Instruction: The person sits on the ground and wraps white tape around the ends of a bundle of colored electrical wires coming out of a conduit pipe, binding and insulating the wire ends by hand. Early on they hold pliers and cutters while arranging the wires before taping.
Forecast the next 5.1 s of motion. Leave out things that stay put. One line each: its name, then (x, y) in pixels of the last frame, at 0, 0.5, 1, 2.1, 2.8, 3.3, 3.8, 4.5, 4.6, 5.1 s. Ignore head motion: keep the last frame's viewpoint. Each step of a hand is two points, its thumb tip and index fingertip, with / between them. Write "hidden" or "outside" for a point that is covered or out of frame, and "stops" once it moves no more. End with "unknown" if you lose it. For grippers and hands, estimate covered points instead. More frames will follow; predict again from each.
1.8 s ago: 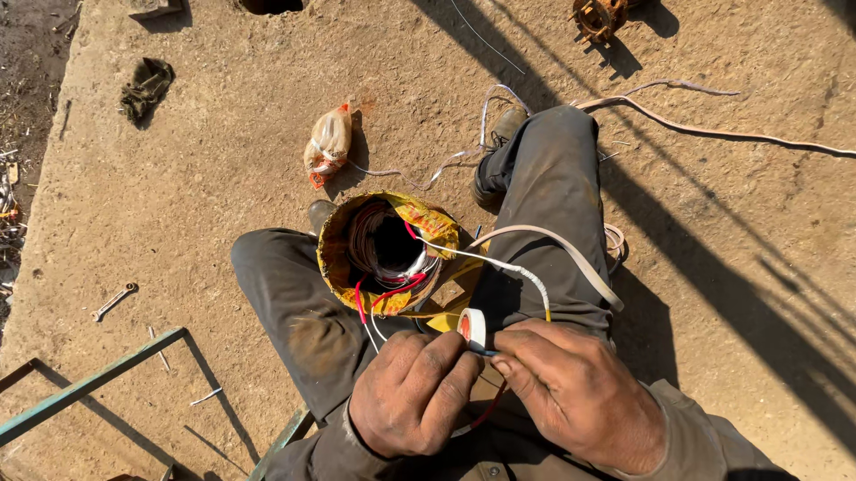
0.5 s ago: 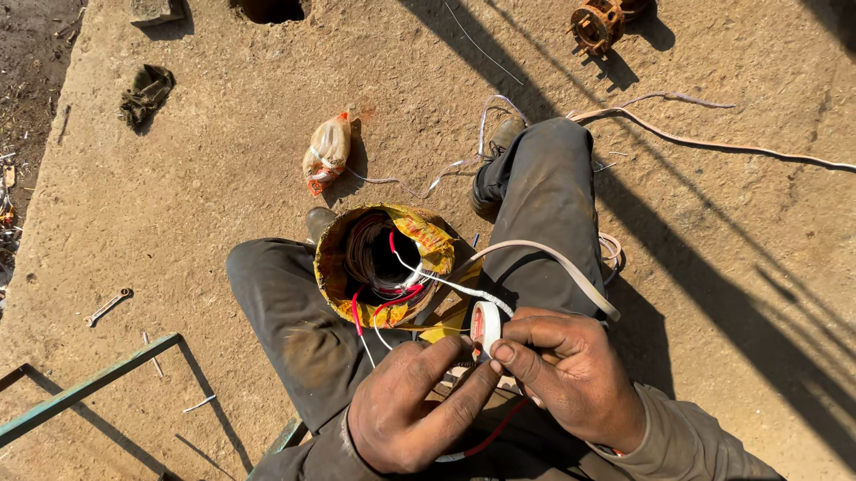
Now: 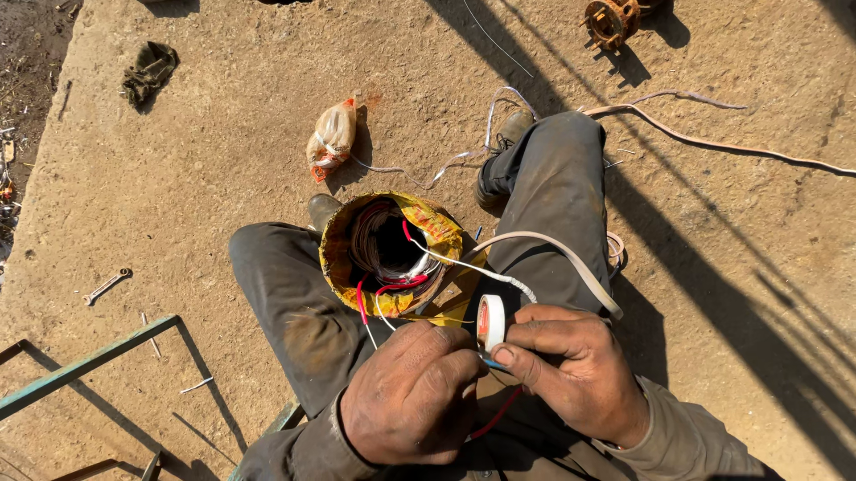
white tape roll: (491, 323) (496, 335) (493, 326) (492, 335) (493, 358) (470, 363) (492, 324) (465, 344) (461, 323) (457, 333)
left hand: (473, 389)/(485, 355) (476, 393)/(489, 361) (459, 386)/(471, 352) (466, 361)/(455, 337) (469, 370)/(471, 285) (486, 422)/(485, 326) (470, 353)/(465, 269) (487, 394)/(472, 341) (473, 359)/(441, 281) (474, 378)/(465, 299)
right hand: (502, 352)/(496, 351) (515, 354)/(510, 378) (508, 351)/(494, 355) (505, 366)/(510, 347) (504, 376)/(499, 353) (508, 356)/(506, 338) (506, 357)/(503, 345) (500, 349)/(497, 339) (499, 353)/(496, 343) (500, 362)/(499, 350)

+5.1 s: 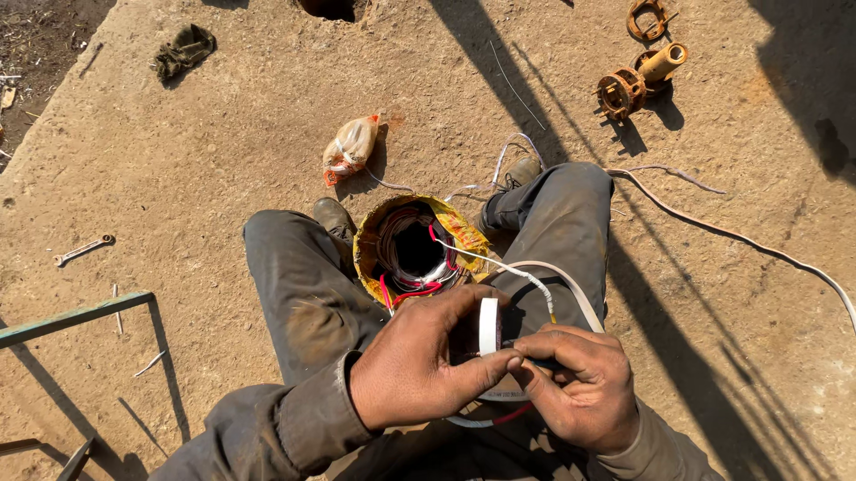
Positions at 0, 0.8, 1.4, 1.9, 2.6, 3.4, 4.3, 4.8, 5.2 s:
white tape roll: (488, 327) (491, 339) (499, 325) (497, 367) (478, 327) (480, 328) (487, 349) (490, 334) (463, 325)
bundle of colored wires: (519, 353) (517, 363) (522, 357) (535, 344) (522, 349) (517, 346) (517, 341) (522, 354) (505, 344)
left hand: (503, 368)/(496, 300) (511, 403)/(494, 318) (480, 355)/(476, 260) (500, 406)/(503, 322) (502, 373)/(491, 305) (504, 369)/(490, 304) (492, 410)/(502, 347) (479, 373)/(473, 296) (479, 377)/(465, 343)
right hand: (517, 364)/(517, 353) (509, 371)/(512, 361) (514, 363)/(509, 354) (520, 348)/(515, 334) (514, 355)/(512, 336) (508, 352)/(506, 338) (504, 341)/(500, 326) (500, 353)/(494, 332) (497, 346)/(490, 334)

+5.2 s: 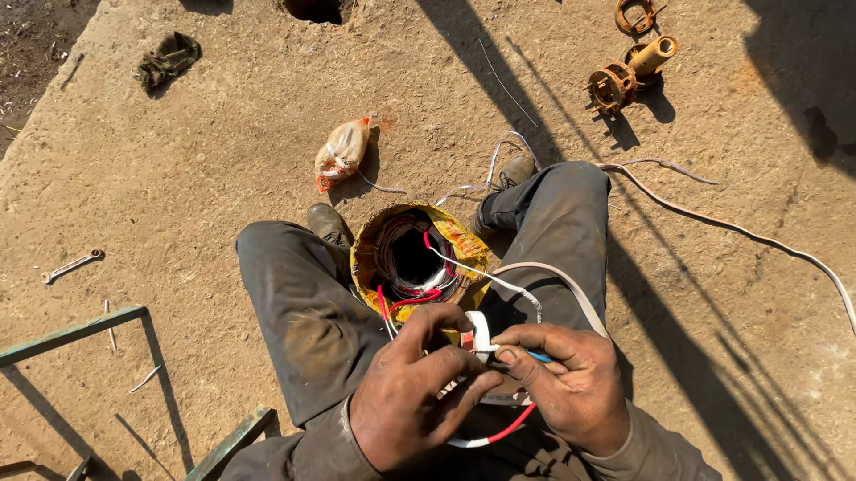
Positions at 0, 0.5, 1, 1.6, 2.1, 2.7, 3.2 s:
white tape roll: (475, 337) (484, 363) (494, 375) (485, 341) (483, 382) (474, 332) (468, 322)
left hand: (495, 392)/(479, 356) (493, 407)/(488, 292) (491, 382)/(473, 337) (477, 376)/(476, 296) (485, 445)/(479, 377) (501, 385)/(474, 288) (470, 359)/(445, 274)

